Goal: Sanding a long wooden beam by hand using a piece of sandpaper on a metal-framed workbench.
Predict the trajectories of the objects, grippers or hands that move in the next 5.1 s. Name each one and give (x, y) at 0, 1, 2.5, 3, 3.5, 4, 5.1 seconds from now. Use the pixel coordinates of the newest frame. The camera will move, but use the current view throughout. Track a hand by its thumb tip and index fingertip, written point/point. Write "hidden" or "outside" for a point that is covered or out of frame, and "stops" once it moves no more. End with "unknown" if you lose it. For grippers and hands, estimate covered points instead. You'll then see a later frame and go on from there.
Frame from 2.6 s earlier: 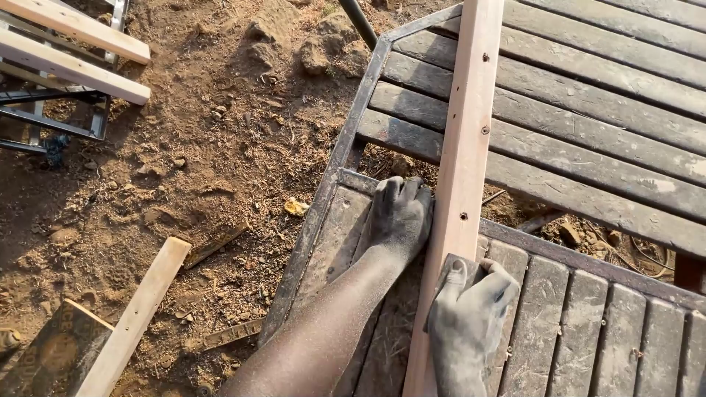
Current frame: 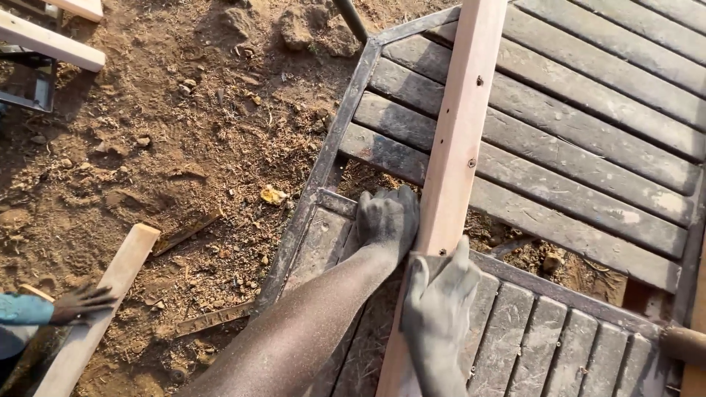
folded piece of sandpaper: (430, 271) (463, 167) (461, 182) (470, 162) (477, 134) (454, 162) (456, 125)
left hand: (405, 205)/(402, 217) (403, 215)/(404, 226) (409, 212)/(404, 227) (398, 207)/(392, 209) (400, 211)/(387, 227) (418, 204)/(410, 213) (416, 175)/(429, 164)
right hand: (427, 252)/(470, 231) (478, 142)/(508, 141) (479, 142)/(481, 156) (485, 140)/(470, 148) (495, 98)/(482, 109) (466, 132)/(500, 110) (471, 87)/(513, 75)

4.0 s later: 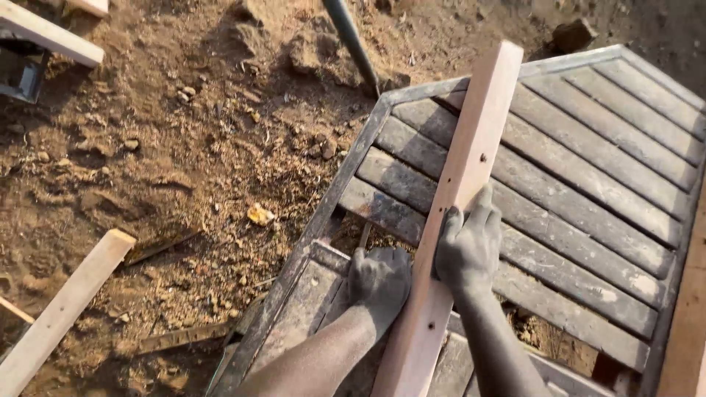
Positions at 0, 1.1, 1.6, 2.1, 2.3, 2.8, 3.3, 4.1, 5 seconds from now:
folded piece of sandpaper: (445, 234) (449, 198) (504, 92) (498, 84) (496, 117) (486, 93) (481, 110) (487, 133) (481, 119)
left hand: (404, 261)/(395, 268) (405, 240)/(419, 229) (433, 193)/(447, 153) (445, 109)/(460, 99) (439, 109)/(458, 101) (443, 111)/(462, 94) (451, 107)/(466, 88) (447, 119)/(452, 119) (436, 127)/(436, 127)
right hand: (459, 208)/(492, 190) (468, 167)/(507, 159) (522, 67)/(536, 67) (527, 49)/(534, 53) (520, 87)/(529, 87) (502, 68)/(532, 53) (496, 76)/(520, 77) (504, 84)/(524, 99) (495, 70)/(521, 90)

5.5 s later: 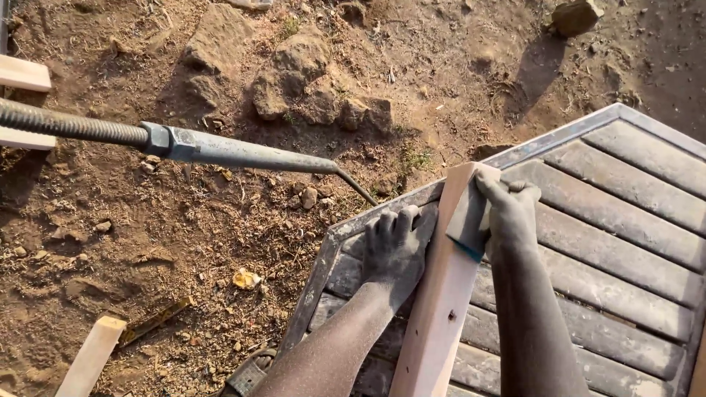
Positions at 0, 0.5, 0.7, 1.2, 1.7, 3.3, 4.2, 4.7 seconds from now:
folded piece of sandpaper: (469, 221) (479, 215) (466, 244) (479, 205) (461, 240) hidden outside outside
left hand: (408, 231)/(414, 224) (399, 228)/(433, 206) (403, 230)/(428, 210) (406, 230)/(433, 203) (404, 225)/(434, 197) (435, 217)/(430, 214) outside/(374, 384) outside
right hand: (479, 172)/(510, 187) (501, 176)/(500, 190) (490, 193)/(496, 212) (504, 167)/(507, 183) (494, 193)/(499, 217) unknown

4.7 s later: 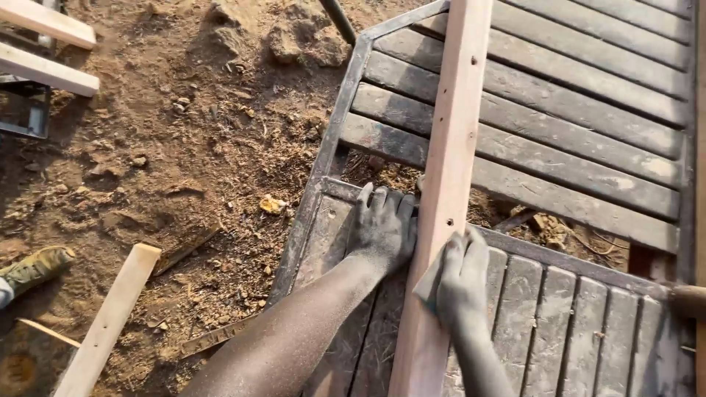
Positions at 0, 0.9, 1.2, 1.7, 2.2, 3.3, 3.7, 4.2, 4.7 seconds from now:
folded piece of sandpaper: (432, 280) (442, 255) (447, 320) (440, 294) (448, 278) (430, 289) (423, 320) (434, 350) (429, 359)
left hand: (413, 210)/(405, 189) (414, 219)/(410, 204) (409, 223)/(412, 198) (416, 221)/(416, 196) (417, 223)/(412, 205) (419, 221)/(414, 196) (415, 221)/(411, 198) stops
right hand: (458, 237)/(466, 225) (464, 213)/(470, 222) (467, 271)/(465, 283) (461, 248)/(466, 259) (461, 232)/(474, 244) (445, 237)/(474, 250) (442, 262)/(462, 276) (448, 296)/(469, 300) (380, 391)/(428, 342)

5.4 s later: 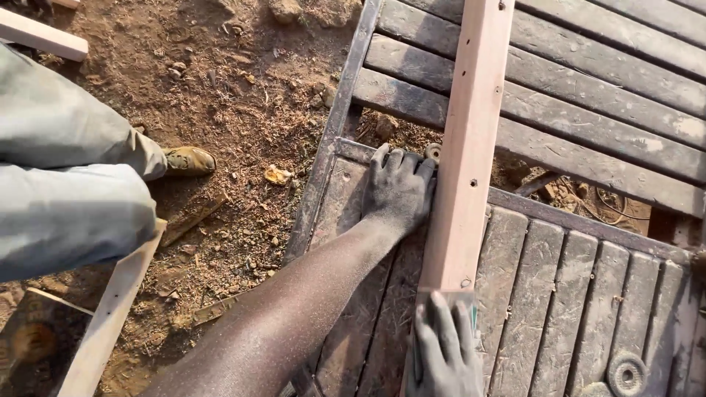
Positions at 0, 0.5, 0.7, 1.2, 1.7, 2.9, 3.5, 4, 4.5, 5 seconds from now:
folded piece of sandpaper: (443, 314) (441, 321) (453, 254) (462, 273) (464, 287) (464, 248) outside (453, 374) (457, 393) outside
left hand: (418, 182)/(432, 163) (452, 185)/(432, 168) (452, 185)/(431, 172) (453, 185)/(434, 170) (454, 183)/(433, 167) (455, 176)/(430, 161) (406, 326)/(416, 297) (415, 331)/(419, 300) (410, 307)/(399, 288) (409, 309)/(403, 282)
right hand: (419, 338)/(417, 308) (409, 350)/(418, 310) (424, 285)/(434, 248) (432, 297)/(457, 263) (431, 309)/(451, 269) (422, 261)/(456, 233) outside (421, 392)/(456, 341) outside/(483, 381) outside

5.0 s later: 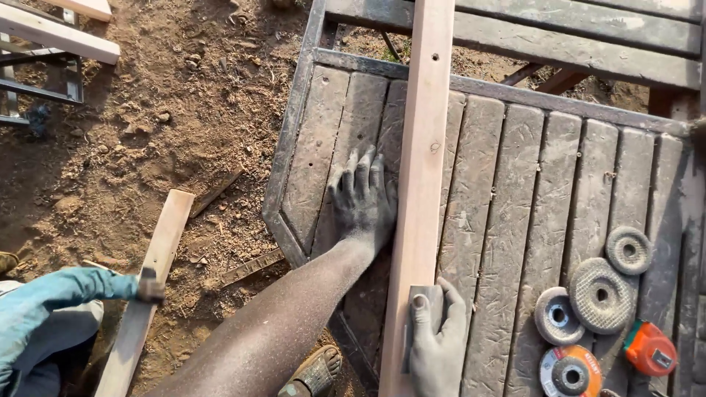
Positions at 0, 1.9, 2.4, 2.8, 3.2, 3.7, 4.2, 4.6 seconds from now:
folded piece of sandpaper: (421, 314) (423, 228) (420, 251) (420, 262) (432, 182) (433, 178) (431, 242) (420, 307)
right hand: (422, 299)/(442, 281) (417, 201)/(445, 196) (408, 235)/(436, 224) (409, 243)/(437, 238) (424, 160)/(446, 161) (423, 154)/(449, 151) (437, 221)/(443, 211) (430, 283)/(432, 268)

